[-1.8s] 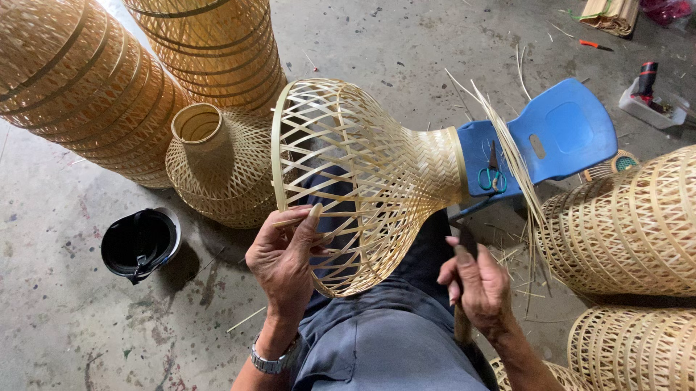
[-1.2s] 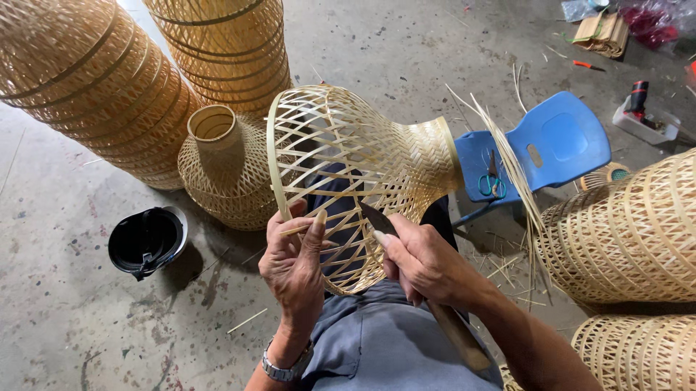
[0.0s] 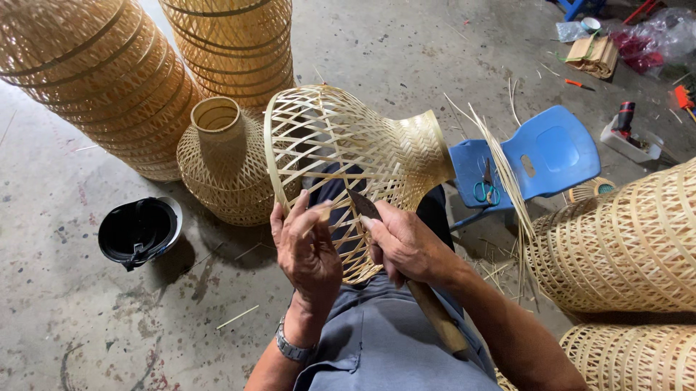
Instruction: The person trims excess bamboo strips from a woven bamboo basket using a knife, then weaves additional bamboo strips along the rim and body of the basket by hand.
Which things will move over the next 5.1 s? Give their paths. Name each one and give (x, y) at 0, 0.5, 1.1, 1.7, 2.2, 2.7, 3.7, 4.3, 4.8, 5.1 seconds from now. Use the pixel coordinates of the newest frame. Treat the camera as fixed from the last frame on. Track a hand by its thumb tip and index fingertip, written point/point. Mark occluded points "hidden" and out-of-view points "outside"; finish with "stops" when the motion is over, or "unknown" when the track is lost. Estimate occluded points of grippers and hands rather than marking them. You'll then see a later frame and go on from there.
woven bamboo basket with open lattice and narrow neck: (350, 174) (347, 175) (344, 177) (348, 179) (352, 182) (350, 185) (354, 179) (375, 157) (386, 158) (389, 153)
knife with wooden handle: (409, 274) (412, 259) (414, 217) (416, 279) (426, 294) (423, 305) (483, 190) (492, 176) (493, 164) (482, 163)
short bamboo offcut: hidden hidden hidden hidden hidden (338, 223) (331, 217) (226, 175) (223, 262) (223, 262)
left hand: (323, 214)/(319, 213) (310, 203)/(304, 200) (296, 197)/(299, 191) (303, 206)/(307, 198) (330, 223)/(332, 213) (335, 231)/(334, 223) (328, 224)/(332, 218) (214, 177)/(221, 170) (366, 187)/(360, 175) (381, 197)/(381, 183)
right hand: (366, 220)/(368, 235) (378, 218)/(372, 227) (385, 213)/(393, 177) (371, 223)/(377, 241) (383, 236)/(389, 251) (380, 241)/(387, 256) (458, 148)/(464, 144) (461, 150)/(467, 153) (453, 136)/(467, 139) (442, 138)/(460, 139)

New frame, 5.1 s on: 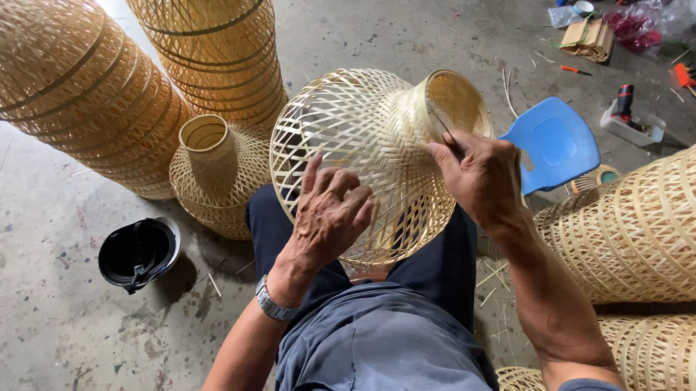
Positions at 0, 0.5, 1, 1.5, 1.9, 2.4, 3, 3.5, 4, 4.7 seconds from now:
woven bamboo basket with open lattice and narrow neck: (375, 161) (376, 144) (357, 154) (324, 99) (295, 83) (305, 88) (317, 104) (351, 140) (353, 143) (336, 119)
knife with wooden handle: (470, 165) (465, 171) (489, 176) (528, 190) (409, 221) (408, 220) (405, 222) (424, 233) (435, 235) (413, 243)
left hand: (371, 205)/(370, 191) (361, 202)/(361, 193) (264, 200)/(266, 180) (209, 188)/(232, 181) (193, 180)/(215, 176) (202, 183)/(225, 178) (210, 183)/(233, 179) (240, 157)/(259, 157) (271, 152)/(285, 165) (244, 169)/(262, 173)
right hand: (427, 143)/(446, 142) (425, 148)/(443, 155) (444, 154)/(449, 150) (516, 177)/(522, 134) (381, 212)/(396, 159) (367, 209)/(388, 146) (374, 203)/(379, 165) (390, 227)/(387, 202) (396, 223)/(395, 185) (377, 228)/(405, 171)

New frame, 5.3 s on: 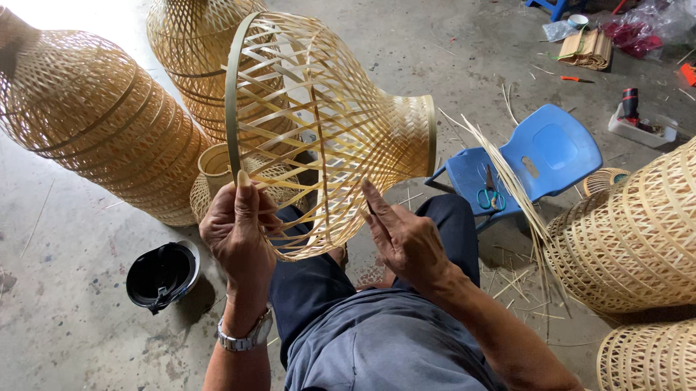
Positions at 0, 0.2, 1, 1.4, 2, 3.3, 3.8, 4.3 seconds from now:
woven bamboo basket with open lattice and narrow neck: (324, 135) (312, 139) (320, 137) (321, 142) (337, 164) (342, 161) (355, 174) (361, 145)
knife with wooden handle: (397, 239) (410, 235) (388, 241) (385, 236) (443, 203) (458, 213) (467, 212) (465, 211)
left hand: (243, 187)/(261, 188) (236, 186)/(255, 189) (242, 194)/(259, 194) (241, 194)/(256, 192) (271, 156)/(283, 167) (234, 155)/(247, 146) (282, 196)/(261, 166) (306, 200)/(257, 165)
right hand: (365, 222)/(367, 182) (381, 216)/(383, 179) (351, 230)/(364, 173) (352, 228)/(350, 186) (388, 206)/(352, 202) (418, 192)/(429, 196) (428, 182)/(439, 179) (431, 198)/(450, 190)

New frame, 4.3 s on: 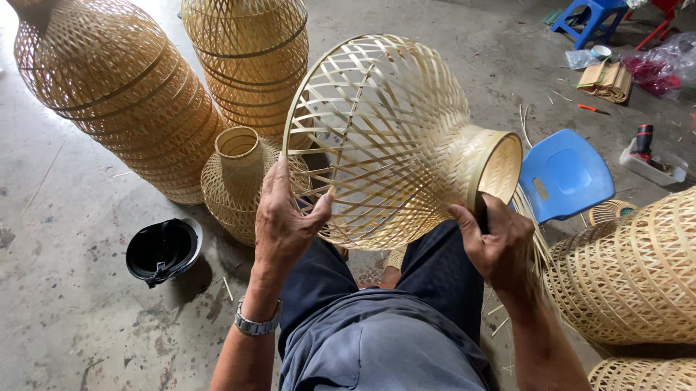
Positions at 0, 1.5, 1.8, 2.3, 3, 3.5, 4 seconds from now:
knife with wooden handle: (486, 226) (471, 244) (472, 245) (482, 243) (456, 260) stops
left hand: (328, 195)/(283, 153) (320, 199)/(271, 154) (318, 198)/(266, 154) (329, 200)/(276, 151) (322, 175)/(277, 117) (315, 171)/(266, 125) (315, 171)/(270, 130)
right hand: (454, 209)/(473, 203) (444, 232)/(466, 233) (443, 233)/(463, 233) (453, 227)/(477, 235) (443, 252)/(452, 243) (439, 248)/(450, 246) (438, 246)/(453, 246)

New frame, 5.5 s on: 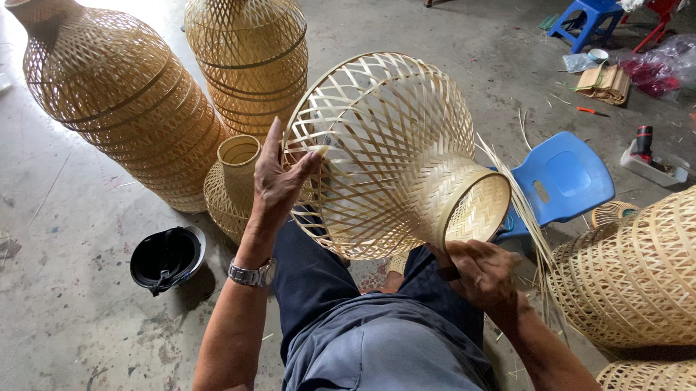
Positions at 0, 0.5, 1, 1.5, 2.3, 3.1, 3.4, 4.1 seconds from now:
woven bamboo basket with open lattice and narrow neck: (389, 159) (391, 152) (363, 122) (337, 118) (309, 178) (325, 190) stops
knife with wooden handle: (452, 272) (487, 225) (506, 199) (461, 192) (445, 184) (466, 148) stops
left hand: (318, 155)/(284, 116) (306, 143)/(300, 128) (296, 140)/(301, 140) (269, 150)/(275, 148) (257, 213)/(261, 209) (266, 236)/(272, 230) stops
right hand: (440, 264)/(446, 244) (453, 236)/(455, 225) (465, 232)/(456, 231) (413, 271)/(403, 268) (422, 237)/(430, 218) (483, 220)/(492, 206) (493, 238)/(500, 224) (482, 243)/(484, 235)

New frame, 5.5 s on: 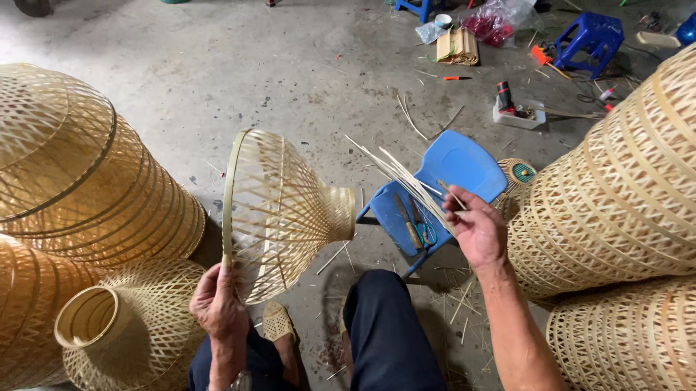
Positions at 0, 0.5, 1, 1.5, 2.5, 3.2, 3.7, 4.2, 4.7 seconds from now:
woven bamboo basket with open lattice and narrow neck: (283, 215) (354, 173) (378, 170) (389, 187) (391, 182) (387, 188) (389, 189) (389, 168) (391, 176)
long thin bamboo strip: (457, 204) (469, 257) (460, 272) (467, 256) hidden hidden (465, 265) (470, 244) (482, 234)
left hand: (222, 270)/(226, 262) (265, 185)/(262, 165) (303, 154)/(302, 138) (355, 180)/(309, 122) (356, 187)/(328, 145) (355, 187)/(329, 145) (288, 175)/(290, 160) (290, 186)/(300, 175) (298, 180)/(305, 166)
right hand: (464, 212)/(452, 193) (469, 236)/(465, 235) (468, 254)/(459, 250) (457, 242)/(461, 241) (449, 254)/(456, 249) (444, 258)/(448, 252) (470, 242)/(470, 240) (470, 211)/(472, 213) (488, 193)/(484, 197)

